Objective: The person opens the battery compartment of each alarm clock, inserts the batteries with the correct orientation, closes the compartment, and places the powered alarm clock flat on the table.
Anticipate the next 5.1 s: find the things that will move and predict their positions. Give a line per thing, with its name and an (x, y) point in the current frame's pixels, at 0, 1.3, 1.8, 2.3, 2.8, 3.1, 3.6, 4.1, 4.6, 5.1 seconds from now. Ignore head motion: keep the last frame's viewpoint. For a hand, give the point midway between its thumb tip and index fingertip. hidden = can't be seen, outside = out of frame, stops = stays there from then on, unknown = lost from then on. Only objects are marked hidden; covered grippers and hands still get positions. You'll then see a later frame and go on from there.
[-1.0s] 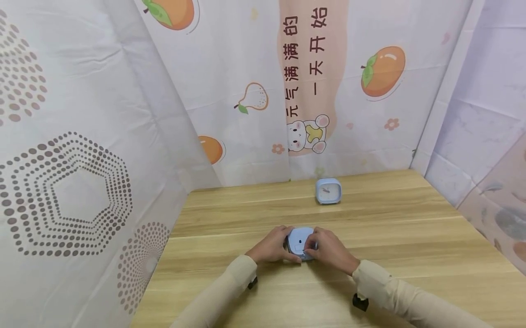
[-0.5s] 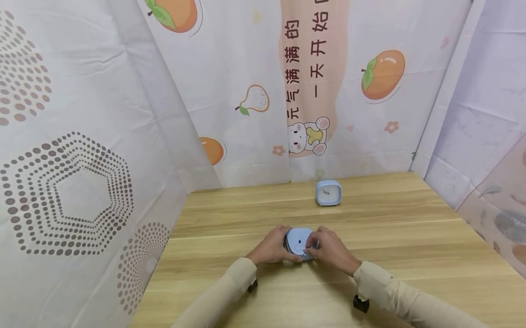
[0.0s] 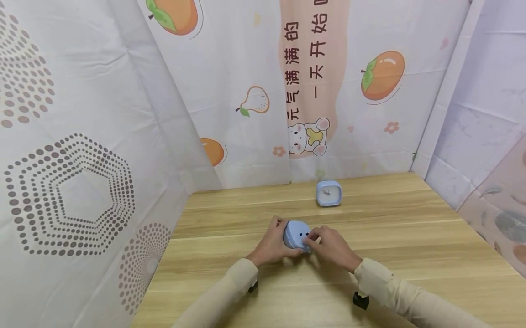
light blue alarm clock: (298, 236) (305, 238) (305, 239) (300, 238) (298, 237) (298, 237) (297, 237) (297, 237) (296, 227) (291, 204)
left hand: (297, 238) (307, 240) (297, 231) (290, 232) (288, 229) (288, 230) (288, 231) (287, 231) (282, 235) (278, 239)
right hand: (305, 244) (303, 243) (310, 241) (306, 238) (307, 236) (307, 234) (305, 232) (303, 229) (303, 220) (298, 197)

